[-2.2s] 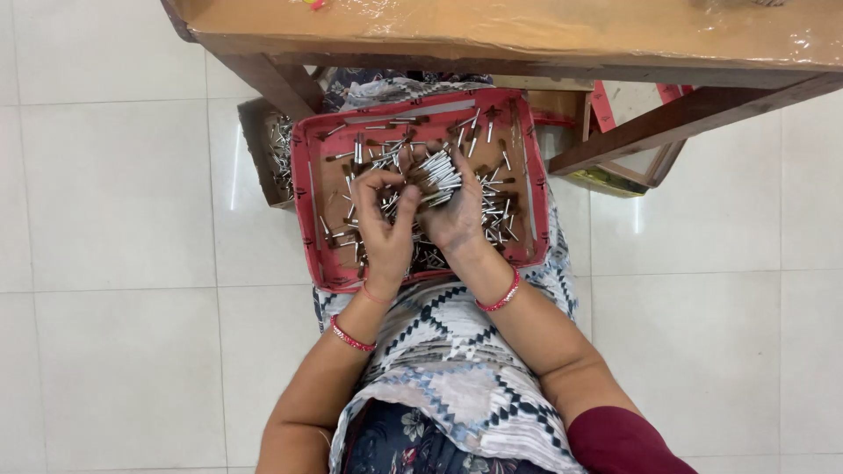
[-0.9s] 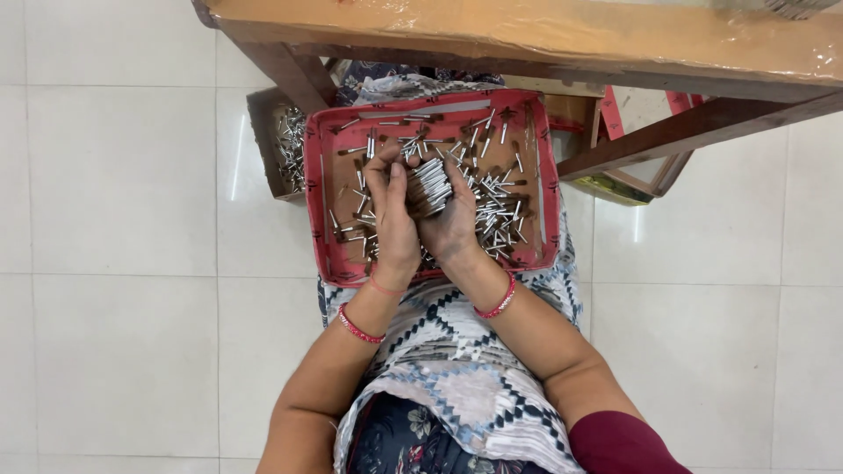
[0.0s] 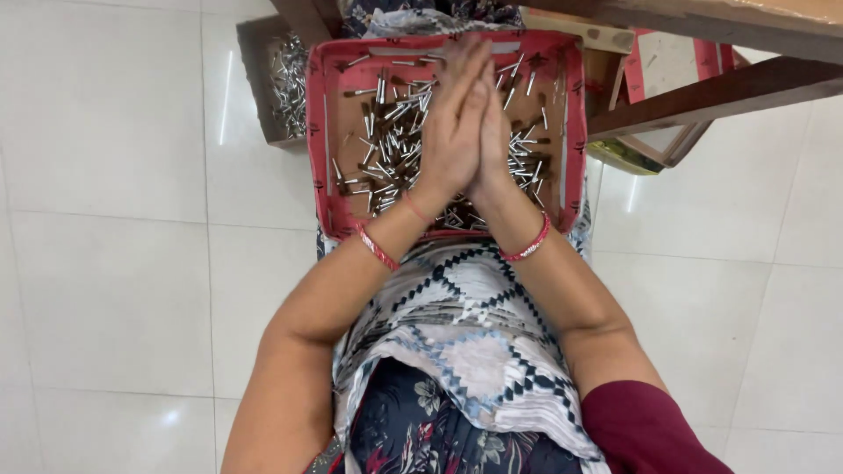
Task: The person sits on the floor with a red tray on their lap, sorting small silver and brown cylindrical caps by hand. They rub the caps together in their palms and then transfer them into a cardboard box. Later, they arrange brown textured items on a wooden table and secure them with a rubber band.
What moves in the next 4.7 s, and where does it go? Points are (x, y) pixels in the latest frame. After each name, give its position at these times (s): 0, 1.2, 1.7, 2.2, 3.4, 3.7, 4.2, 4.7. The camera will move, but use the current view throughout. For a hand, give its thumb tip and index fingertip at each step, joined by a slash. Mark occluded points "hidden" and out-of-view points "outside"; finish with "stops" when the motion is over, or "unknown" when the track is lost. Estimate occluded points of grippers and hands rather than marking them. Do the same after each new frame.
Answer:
left hand: (480, 83)/(487, 42) (501, 108)/(503, 63) (528, 114)/(530, 66) (541, 114)/(543, 68) (542, 93)/(545, 49) (544, 103)/(541, 58) (546, 117)/(545, 64) (538, 105)/(535, 50)
right hand: (491, 84)/(472, 51) (500, 90)/(486, 49) (534, 96)/(512, 56) (548, 83)/(520, 45) (563, 78)/(526, 40) (546, 75)/(517, 34) (553, 81)/(514, 40) (546, 80)/(513, 38)

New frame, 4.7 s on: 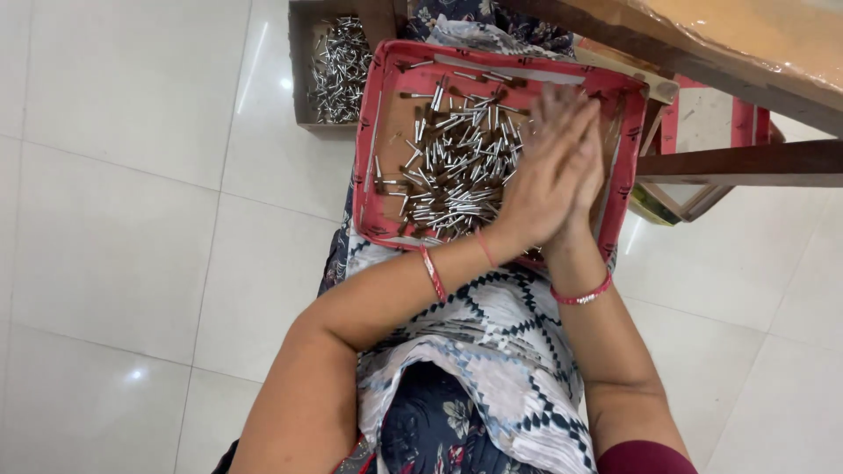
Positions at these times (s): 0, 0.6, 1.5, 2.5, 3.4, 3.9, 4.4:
left hand: (588, 150)/(593, 98) (576, 150)/(587, 108) (542, 113)/(545, 73) (546, 121)/(551, 84) (559, 142)/(573, 109) (548, 125)/(554, 94) (538, 125)/(551, 90)
right hand: (597, 128)/(570, 82) (582, 141)/(564, 98) (545, 147)/(520, 126) (551, 148)/(524, 132) (569, 139)/(544, 105) (557, 142)/(530, 120) (547, 154)/(526, 130)

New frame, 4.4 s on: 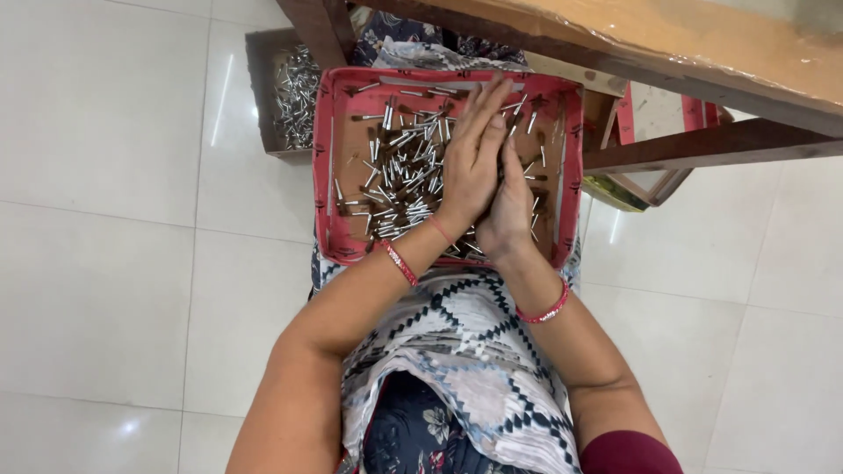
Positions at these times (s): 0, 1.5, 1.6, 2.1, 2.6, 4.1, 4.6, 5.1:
left hand: (497, 119)/(507, 83) (462, 195)/(477, 132) (462, 184)/(482, 121) (509, 149)/(520, 111) (513, 140)/(528, 106) (525, 150)/(537, 116) (531, 155)/(545, 119) (521, 138)/(543, 103)
right hand: (514, 146)/(493, 123) (513, 181)/(492, 146) (507, 181)/(485, 144) (538, 131)/(496, 101) (546, 120)/(504, 87) (537, 133)/(508, 94) (571, 128)/(521, 95) (560, 125)/(524, 95)

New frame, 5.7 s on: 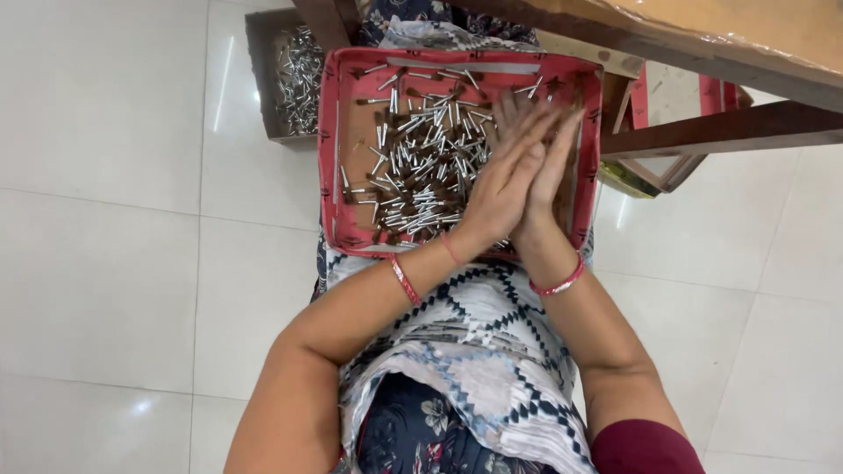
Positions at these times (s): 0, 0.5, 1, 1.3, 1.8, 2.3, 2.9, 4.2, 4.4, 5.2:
bunch of silver and brown brush tips: hidden hidden hidden hidden hidden (502, 170) hidden (480, 203) (479, 205) (476, 217)
left hand: (538, 150)/(553, 112) (540, 153)/(555, 116) (537, 156)/(552, 115) (533, 154)/(548, 116) (526, 147)/(538, 108) (504, 118)/(515, 78) (517, 148)/(532, 106) (486, 146)/(507, 102) (486, 145)/(508, 105) (449, 199)/(482, 129)
right hand: (562, 133)/(526, 93) (566, 130)/(528, 89) (573, 134)/(512, 90) (565, 131)/(515, 87) (566, 125)/(507, 92) (544, 132)/(506, 122) (564, 129)/(517, 105) (528, 180)/(514, 156) (521, 176)/(512, 147) (562, 227)/(493, 151)

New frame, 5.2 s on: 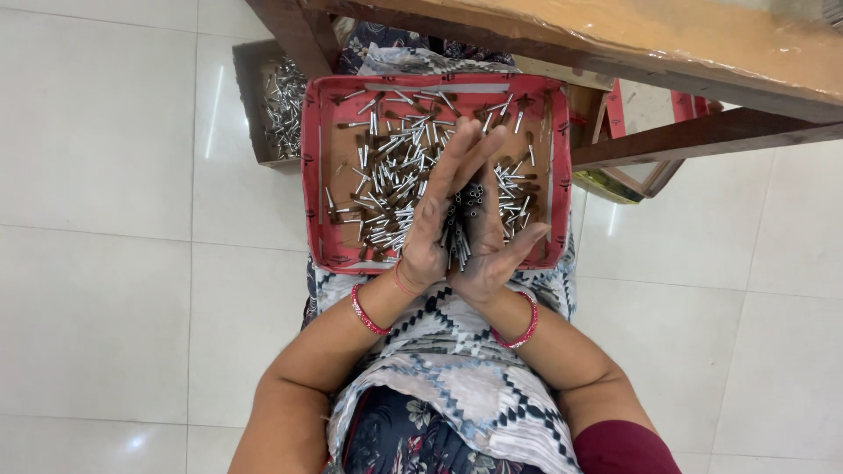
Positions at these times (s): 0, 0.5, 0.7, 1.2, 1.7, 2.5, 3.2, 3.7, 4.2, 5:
left hand: (431, 206)/(464, 133) (474, 151)/(490, 110) (495, 166)/(509, 119) (502, 146)/(509, 91) (387, 291)/(398, 270) (436, 237)/(444, 208) (441, 161)/(452, 135) outside outside outside
right hand: (550, 229)/(480, 153) (509, 172)/(460, 148) (528, 140)/(482, 93) (538, 105)/(478, 67) (475, 256)/(475, 226) outside outside outside outside outside

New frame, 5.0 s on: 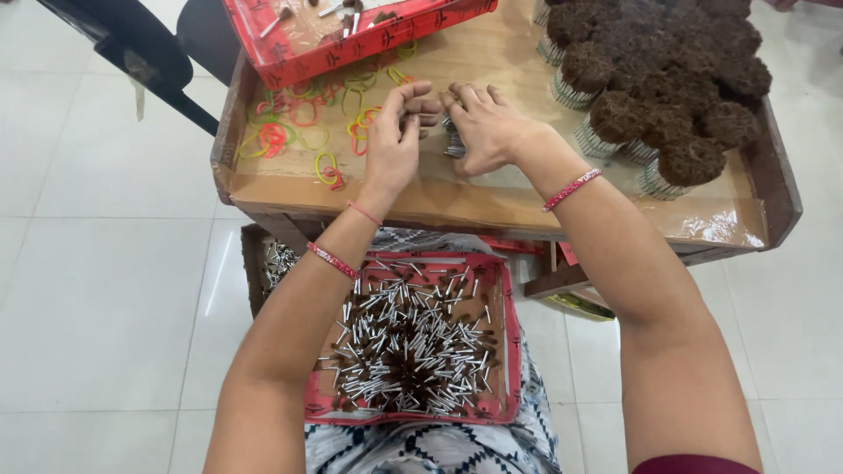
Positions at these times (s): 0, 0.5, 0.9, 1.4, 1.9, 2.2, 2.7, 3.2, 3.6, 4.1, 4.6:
bunch of silver and brown brush tips: (454, 136) (457, 129) (447, 130) (492, 109) (484, 178) (457, 270) (423, 324) (417, 332) (417, 329) (403, 350) (420, 315)
left hand: (415, 115)/(426, 88) (382, 170)/(399, 158) (432, 147)/(439, 102) (462, 149)/(451, 83) (485, 216)/(503, 134) (468, 286)/(487, 247) (417, 341)/(427, 298) (382, 300)/(385, 286) (418, 362)/(413, 293) (410, 371)/(428, 330) (383, 281)/(405, 260)
right hand: (463, 170)/(449, 93) (463, 140)/(464, 110) (463, 115)/(470, 100) (481, 116)/(487, 109) (469, 167)/(460, 157) (449, 249)/(439, 221) (414, 323)/(405, 314) (406, 328)/(400, 318) (412, 329)/(403, 317) (400, 339)/(393, 322) (439, 289)/(420, 282)

